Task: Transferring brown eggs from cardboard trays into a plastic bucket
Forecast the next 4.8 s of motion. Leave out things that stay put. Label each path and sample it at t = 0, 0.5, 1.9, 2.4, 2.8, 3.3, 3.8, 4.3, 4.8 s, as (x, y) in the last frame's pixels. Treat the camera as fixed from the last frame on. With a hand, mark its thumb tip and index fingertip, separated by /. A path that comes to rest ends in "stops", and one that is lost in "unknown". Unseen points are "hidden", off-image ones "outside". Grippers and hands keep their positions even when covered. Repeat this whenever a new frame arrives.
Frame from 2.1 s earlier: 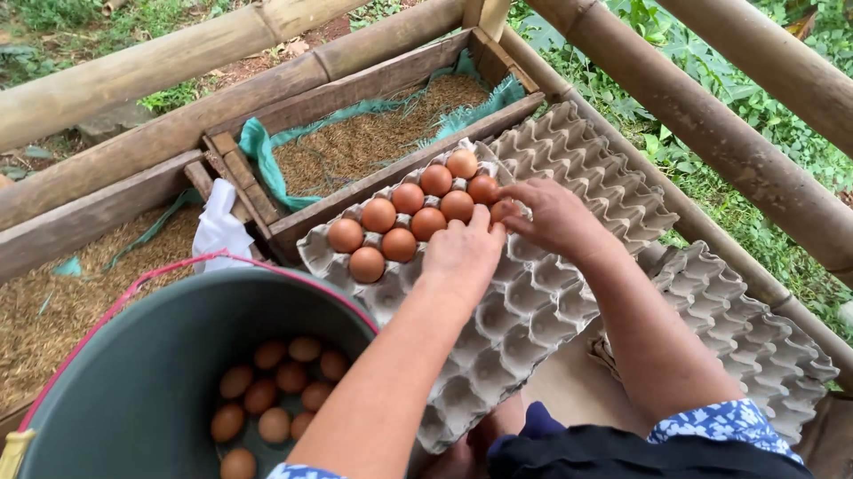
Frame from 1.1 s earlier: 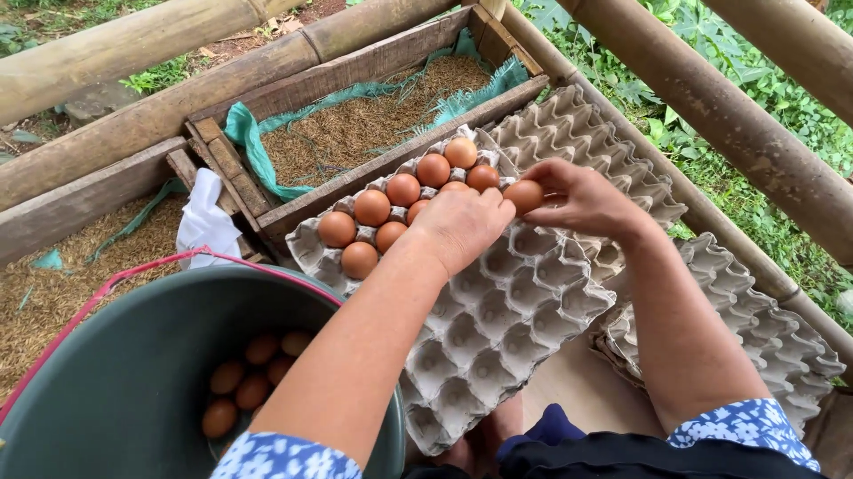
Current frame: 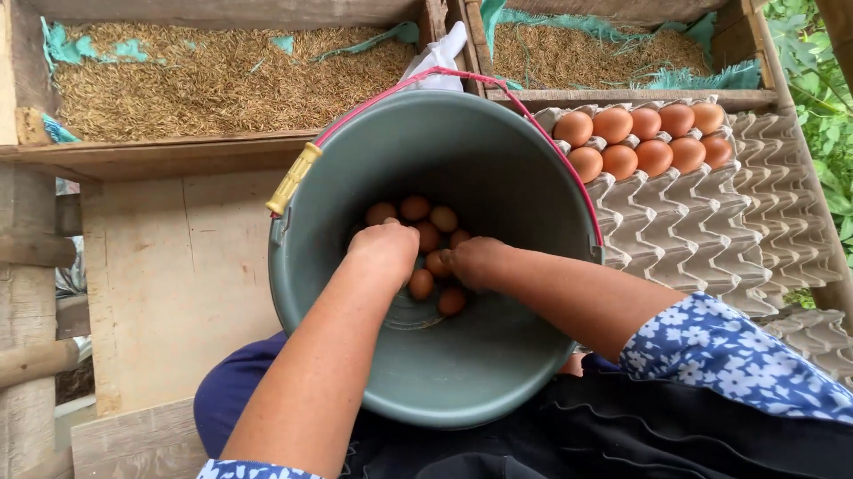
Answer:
brown egg: (584, 164) (584, 164) (584, 164) (584, 164) (584, 164) (584, 164) (539, 188) (473, 223) hidden
brown egg: (618, 161) (618, 161) (618, 161) (618, 161) (618, 161) (618, 161) (616, 195) (700, 157) (405, 257)
left hand: (388, 259)/(401, 247) (389, 262)/(405, 247) (432, 289)/(439, 283) (433, 297)/(440, 291) (434, 310)/(435, 303) (643, 223)/(635, 221) (607, 174)/(599, 174) (482, 249)/(482, 191) (354, 268)/(359, 250)
right hand: (462, 267)/(456, 259) (456, 276)/(442, 269) (518, 300)/(520, 286) (524, 288)/(527, 283) (524, 296)/(528, 293) (657, 204)/(662, 171) (627, 201)/(631, 171) (706, 208)/(735, 124) (412, 269)/(401, 254)

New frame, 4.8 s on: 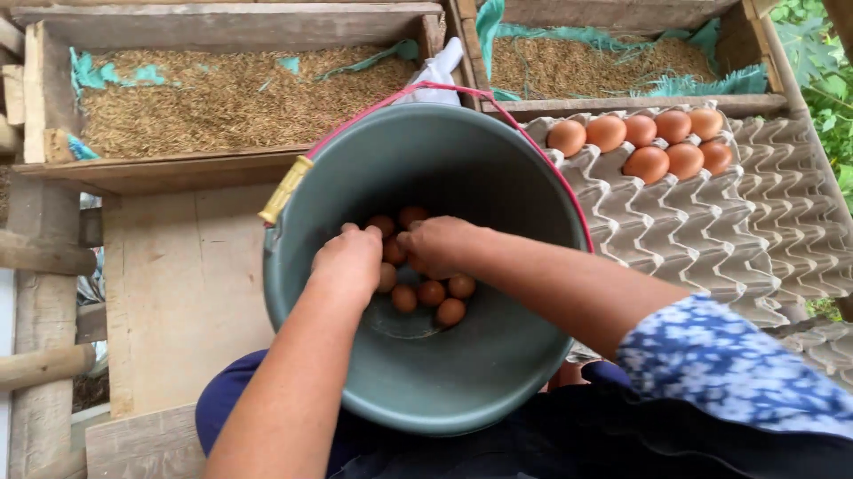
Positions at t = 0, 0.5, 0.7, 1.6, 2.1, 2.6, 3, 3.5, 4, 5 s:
brown egg: (566, 137) (566, 137) (566, 137) (566, 137) (566, 137) (566, 137) (581, 164) (607, 138) (356, 263) hidden
brown egg: (605, 132) (605, 132) (605, 132) (605, 132) (605, 132) (605, 132) (613, 160) (614, 158) (420, 307) hidden
left hand: (366, 261)/(371, 244) (377, 254)/(380, 236) (382, 259)/(380, 240) (412, 341)/(411, 327) (416, 342)/(410, 336) (492, 341)/(469, 340) (580, 160)/(582, 147) (598, 147)/(605, 121) (347, 288)/(352, 252) (349, 258)/(356, 248)
right hand: (422, 263)/(412, 249) (418, 270)/(417, 270) (416, 268)/(418, 273) (624, 160)/(625, 130) (691, 148)/(684, 137) (653, 159)/(653, 144) (636, 174)/(627, 149) (614, 178)/(618, 154) (445, 322)/(414, 303) (396, 338)/(381, 334)

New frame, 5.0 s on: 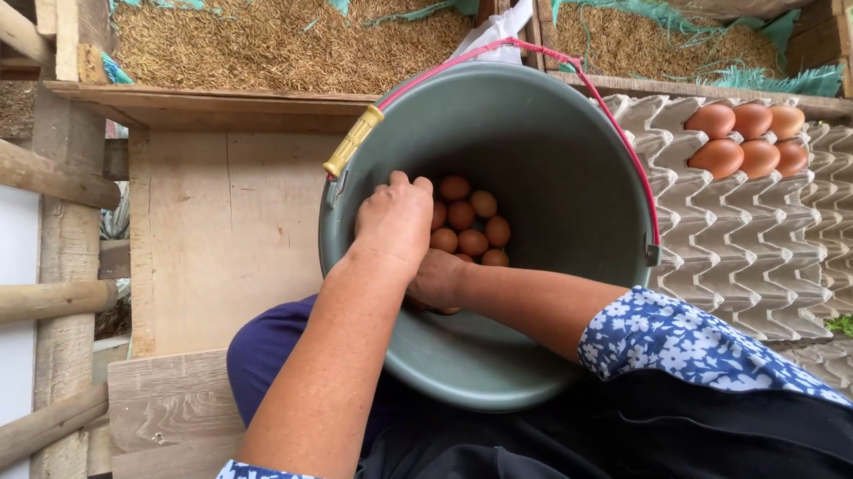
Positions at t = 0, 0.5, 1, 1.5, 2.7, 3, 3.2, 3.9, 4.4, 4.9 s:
brown egg: (718, 158) (718, 158) (718, 158) (718, 158) (828, 145) outside (733, 146) hidden hidden hidden
brown egg: (757, 158) (757, 158) (757, 158) (757, 158) (798, 165) outside outside hidden hidden hidden
left hand: (406, 211)/(414, 202) (399, 250)/(409, 242) (400, 258)/(401, 242) (449, 278)/(435, 262) (763, 168)/(770, 158) outside (759, 182)/(776, 120) (427, 207)/(423, 182) (418, 201)/(414, 183) (511, 176)/(503, 190)
right hand: (429, 300)/(414, 295) (490, 271)/(489, 255) (577, 286)/(580, 259) (659, 280)/(656, 254) (815, 193)/(844, 144) outside outside (458, 211)/(463, 205) (455, 198)/(454, 180) (556, 185)/(540, 157)

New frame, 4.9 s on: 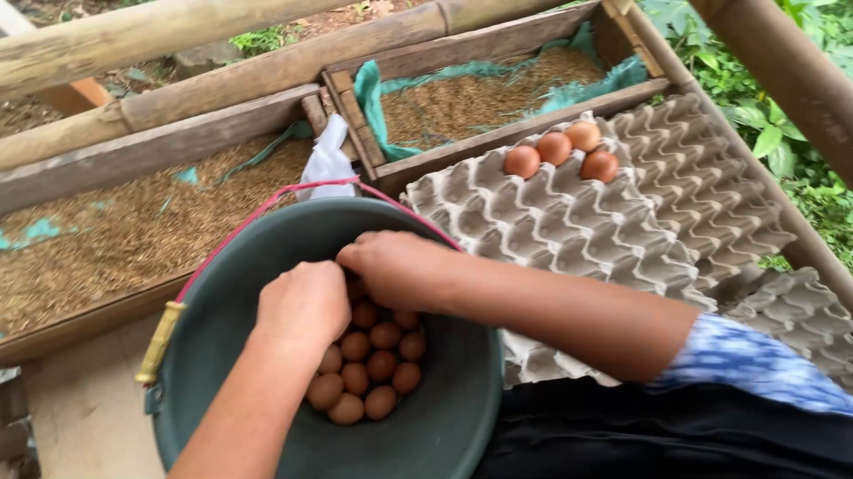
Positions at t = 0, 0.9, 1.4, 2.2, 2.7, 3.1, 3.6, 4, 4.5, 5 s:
brown egg: (521, 161) (414, 229) (340, 276) hidden hidden hidden hidden hidden hidden hidden
brown egg: (598, 166) (618, 168) (439, 261) hidden hidden hidden hidden hidden hidden hidden
brown egg: (553, 148) (553, 148) (553, 148) (553, 148) (553, 148) hidden hidden hidden (320, 286) hidden
light brown egg: (582, 136) (582, 136) (582, 136) (582, 136) (582, 136) (590, 139) (600, 144) (609, 133) (417, 261) hidden
left hand: (327, 290)/(333, 300) (549, 159)/(549, 139) (348, 293)/(340, 258) (296, 334)/(291, 326) (293, 347)/(291, 334) (458, 254)/(450, 263) (578, 143)/(583, 139) (581, 137)/(591, 131) (328, 306)/(322, 263) (306, 345)/(314, 348)
right hand: (366, 285)/(346, 265) (615, 178)/(621, 156) (463, 282)/(424, 239) (362, 292)/(367, 287) (344, 279)/(343, 292) (558, 121)/(540, 94) (613, 151)/(586, 124) (625, 144)/(602, 117) (449, 291)/(402, 246) (331, 364)/(333, 342)

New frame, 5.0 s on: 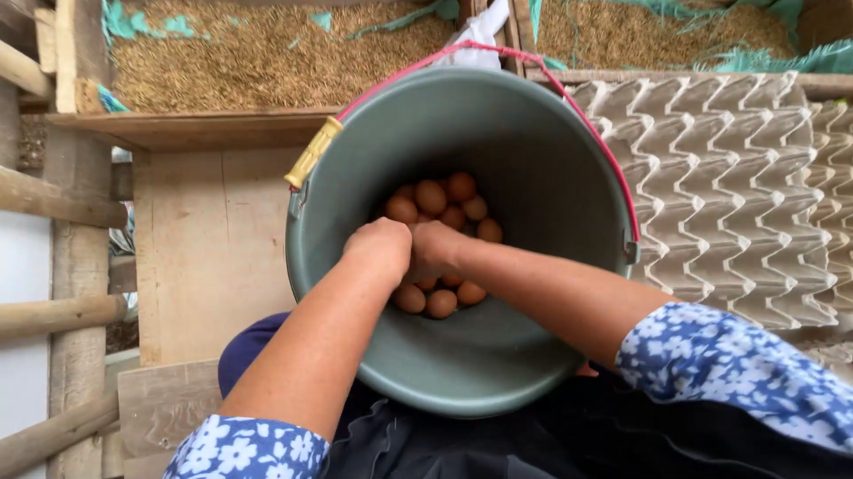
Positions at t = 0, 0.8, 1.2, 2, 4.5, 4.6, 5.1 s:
grey cardboard egg tray: (700, 200) (700, 200) (700, 200) (700, 200) outside outside outside
left hand: (387, 251)/(393, 256) (369, 271)/(382, 246) (389, 255)/(378, 260) (370, 262)/(381, 244) unknown
right hand: (408, 276)/(413, 257) (418, 253)/(437, 249) (391, 271)/(405, 269) (391, 275)/(410, 282) outside outside outside

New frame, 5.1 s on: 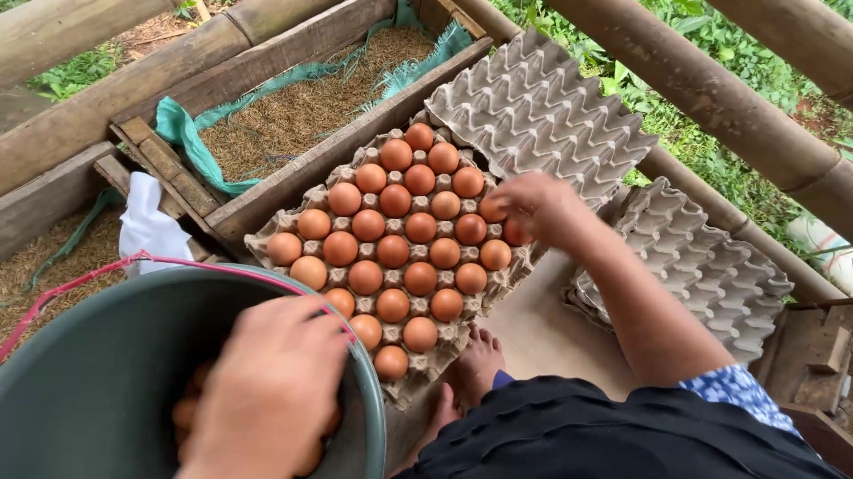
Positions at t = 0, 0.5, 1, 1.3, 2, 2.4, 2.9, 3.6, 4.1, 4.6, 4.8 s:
left hand: (333, 380)/(353, 330) (402, 414)/(384, 402) outside/(365, 477) (404, 395)/(369, 391) (394, 345)/(380, 340) (379, 425)/(369, 385) (149, 443)/(146, 411) (178, 408)/(193, 391) (147, 407)/(159, 401) (383, 331)/(381, 332) (367, 312)/(354, 314)
right hand: (516, 221)/(494, 202) (421, 339)/(403, 320) (407, 339)/(396, 326) (404, 344)/(385, 330) (394, 345)/(385, 324) (417, 351)/(393, 313) (204, 392)/(202, 377) (153, 408)/(159, 404) (148, 364)/(163, 370) (423, 306)/(419, 294) (440, 316)/(420, 302)

